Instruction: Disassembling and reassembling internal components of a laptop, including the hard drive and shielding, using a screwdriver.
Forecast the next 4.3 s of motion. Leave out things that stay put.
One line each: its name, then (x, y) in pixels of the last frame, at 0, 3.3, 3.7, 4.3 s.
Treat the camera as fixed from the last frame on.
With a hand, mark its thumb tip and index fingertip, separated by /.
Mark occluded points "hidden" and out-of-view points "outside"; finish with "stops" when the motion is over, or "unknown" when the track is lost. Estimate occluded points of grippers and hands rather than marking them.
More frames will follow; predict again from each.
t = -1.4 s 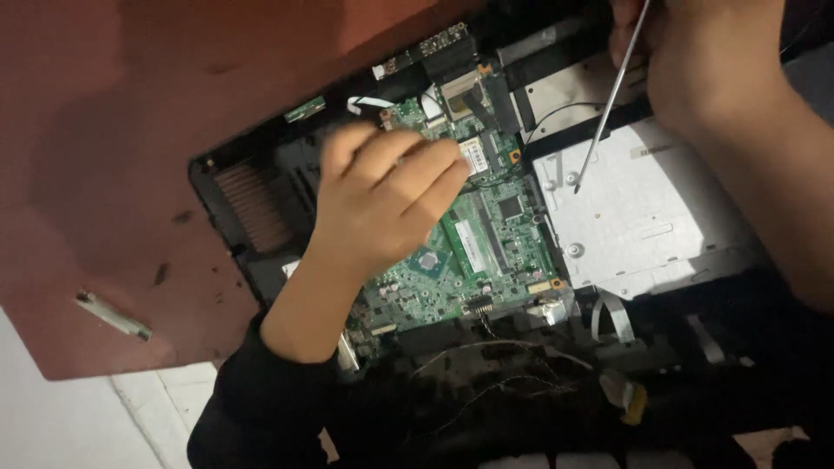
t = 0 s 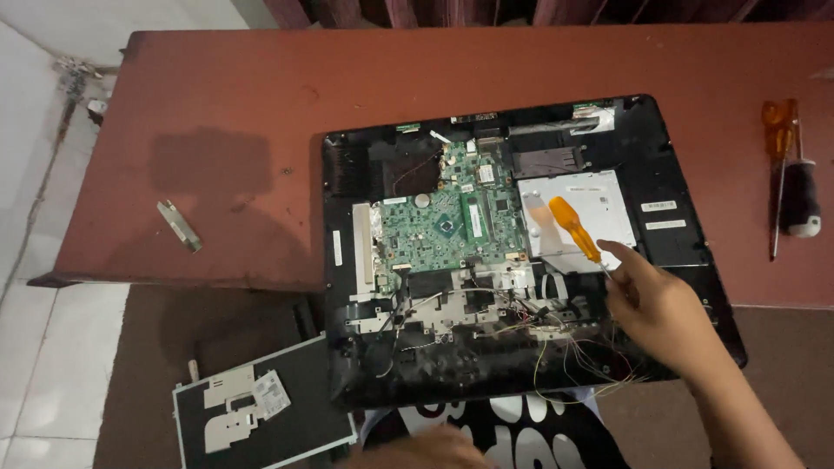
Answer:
orange-handled screwdriver: (589, 250) hidden (663, 256) (655, 258)
grey metal shield plate: (232, 406) (166, 305) (313, 197) (380, 118)
left hand: (507, 458)/(514, 460) (222, 344)/(195, 329) (340, 259)/(337, 234) (414, 182)/(410, 149)

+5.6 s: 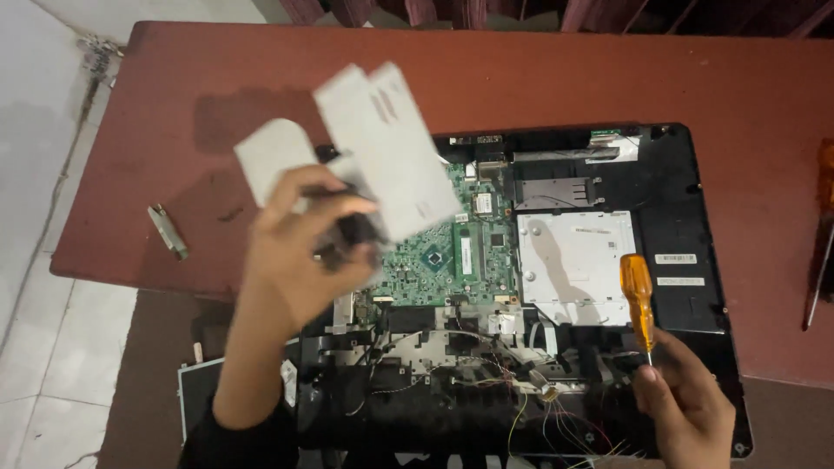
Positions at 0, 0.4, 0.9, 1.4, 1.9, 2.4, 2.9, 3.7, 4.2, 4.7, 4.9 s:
orange-handled screwdriver: (645, 331) (641, 329) (636, 326) (632, 326) (631, 326) (628, 327) (625, 325) (540, 197) (537, 209) stops
grey metal shield plate: (354, 176) (434, 198) (437, 229) stops
left hand: (375, 253)/(370, 213) (435, 254)/(449, 225) (436, 272)/(451, 257) (430, 274)/(447, 256) (433, 273)/(448, 258) (433, 274)/(451, 256) (432, 274)/(450, 257) (440, 273)/(443, 245) (444, 280)/(447, 249) stops
right hand: (647, 366)/(655, 330) (644, 364)/(653, 329) (642, 366)/(649, 329) (640, 365)/(645, 326) (640, 366)/(643, 328) (638, 369)/(643, 329) (639, 369)/(642, 327) (506, 204)/(496, 202) (517, 217)/(476, 205) (502, 218)/(482, 216) (505, 223)/(487, 221)

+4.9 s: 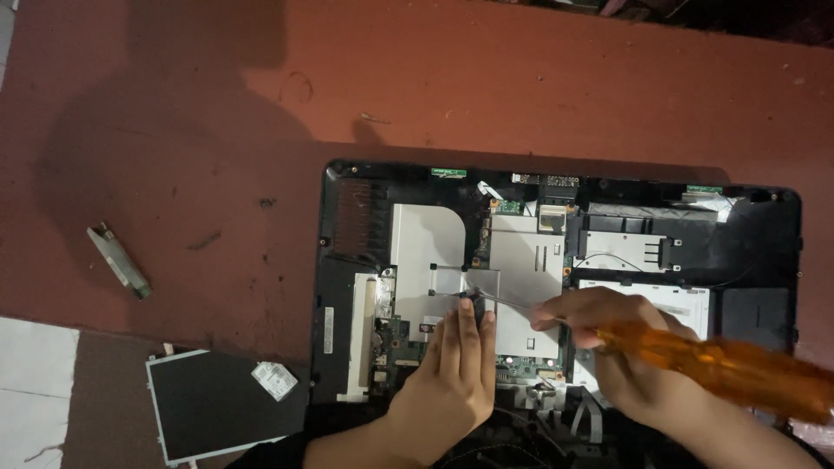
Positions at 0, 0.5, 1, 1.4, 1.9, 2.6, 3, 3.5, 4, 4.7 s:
orange-handled screwdriver: (652, 347) (620, 335) (537, 298) (537, 378) (549, 408) (496, 322) (510, 351) (532, 396) (553, 412) (589, 413)
grey metal shield plate: (473, 278) (471, 276) (480, 383) stops
left hand: (479, 347)/(493, 319) (467, 355)/(492, 314) (571, 357)/(583, 295) (552, 393)/(571, 326) (609, 459)/(562, 371) (557, 343)/(536, 334) (560, 369)/(546, 374) (639, 427)/(576, 418) (656, 454)/(590, 427) (659, 439)/(655, 388)
right hand: (595, 337)/(577, 340) (583, 325)/(551, 321) (538, 342)/(548, 327) (625, 447)/(572, 413) outside/(585, 388) unknown

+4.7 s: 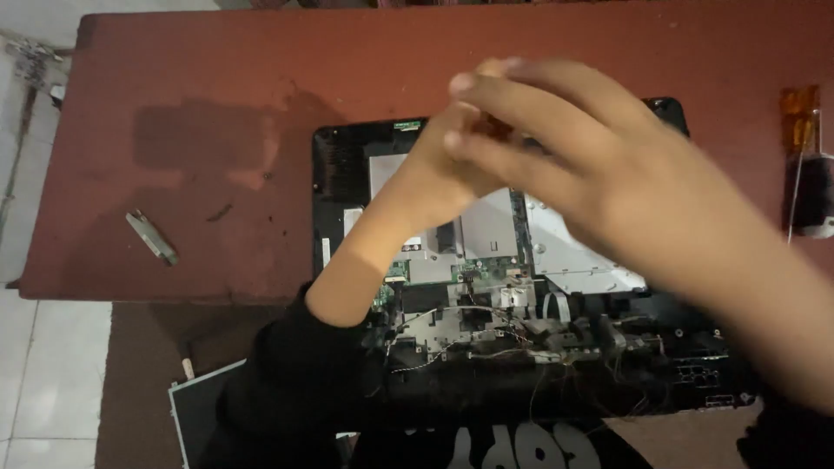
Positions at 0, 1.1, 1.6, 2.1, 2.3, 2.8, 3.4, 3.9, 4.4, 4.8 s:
orange-handled screwdriver: (485, 128) (457, 167) (452, 170) (447, 173) (445, 174) (459, 166) (473, 175) (486, 142) (469, 159) (439, 233)
left hand: (537, 149)/(523, 111) (479, 175)/(469, 144) (491, 172)/(470, 177) (515, 210)/(479, 139) (479, 177)/(472, 180) (498, 175)/(488, 155) (510, 195)/(476, 180) (482, 159)/(504, 147) (486, 179)/(465, 159) (449, 236)/(462, 216)
right hand: (537, 169)/(471, 146) (474, 121)/(485, 138) (518, 199)/(455, 198) (428, 168)/(485, 148) (418, 199)/(491, 152) (489, 147)/(493, 150) (559, 166)/(490, 168) (542, 142)/(498, 81) (459, 118)/(525, 133) (510, 212)/(460, 205)

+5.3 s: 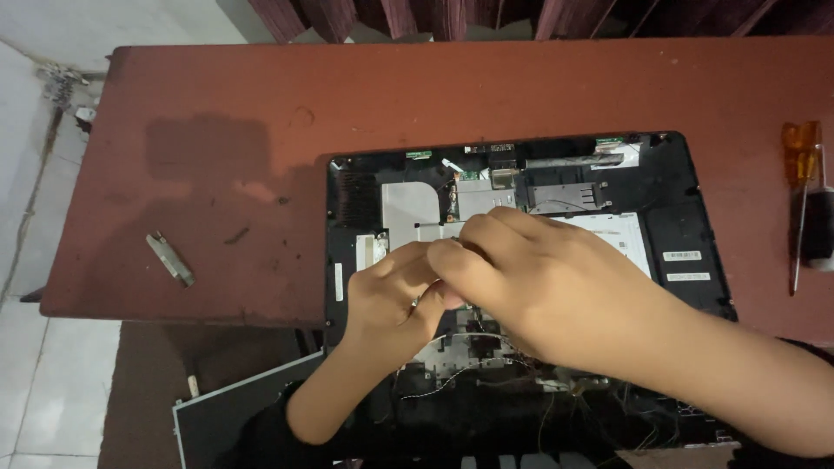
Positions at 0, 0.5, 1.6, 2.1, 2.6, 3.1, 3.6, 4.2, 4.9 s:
orange-handled screwdriver: (437, 283) (437, 281) (435, 261) (433, 265) (430, 266) (430, 265) (429, 267) (429, 267) (439, 289)
left hand: (428, 293)/(452, 300) (442, 284)/(456, 298) (447, 255)/(459, 256) (451, 260)/(462, 276) (445, 261)/(460, 268) (449, 259)/(461, 274) (443, 264)/(462, 279) (451, 263)/(465, 276) (492, 305)/(482, 271)
right hand: (516, 272)/(456, 265) (507, 272)/(449, 266) (496, 245)/(445, 237) (501, 249)/(445, 245) (510, 245)/(443, 246) (498, 244)/(442, 246) (485, 247)/(442, 249) (514, 253)/(431, 250) (426, 313)/(469, 271)

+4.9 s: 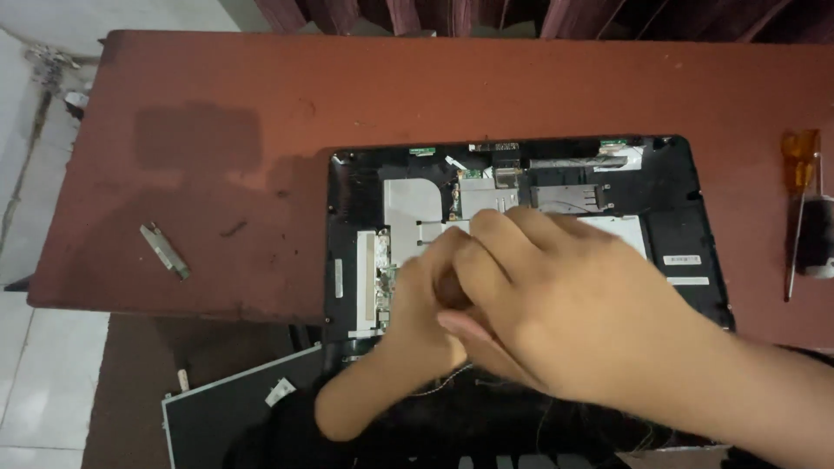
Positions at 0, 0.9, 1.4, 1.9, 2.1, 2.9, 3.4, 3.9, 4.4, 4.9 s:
orange-handled screwdriver: (450, 289) (456, 259) hidden hidden hidden (469, 256) (458, 271) (446, 286) (433, 302) (482, 289)
left hand: (501, 305)/(491, 271) (456, 240)/(484, 218) (446, 257)/(459, 254) (488, 316)/(476, 260) (508, 286)/(498, 247) (483, 244)/(464, 238) (485, 310)/(482, 273) (510, 337)/(488, 329) (459, 304)/(464, 292) (471, 303)/(484, 289)
right hand: (440, 314)/(484, 272) (513, 238)/(492, 238) (534, 256)/(456, 244) (466, 260)/(457, 261) (466, 301)/(438, 262) (521, 266)/(487, 242) (511, 264)/(475, 269) (536, 321)/(476, 317) (446, 331)/(411, 285) (463, 325)/(488, 266)

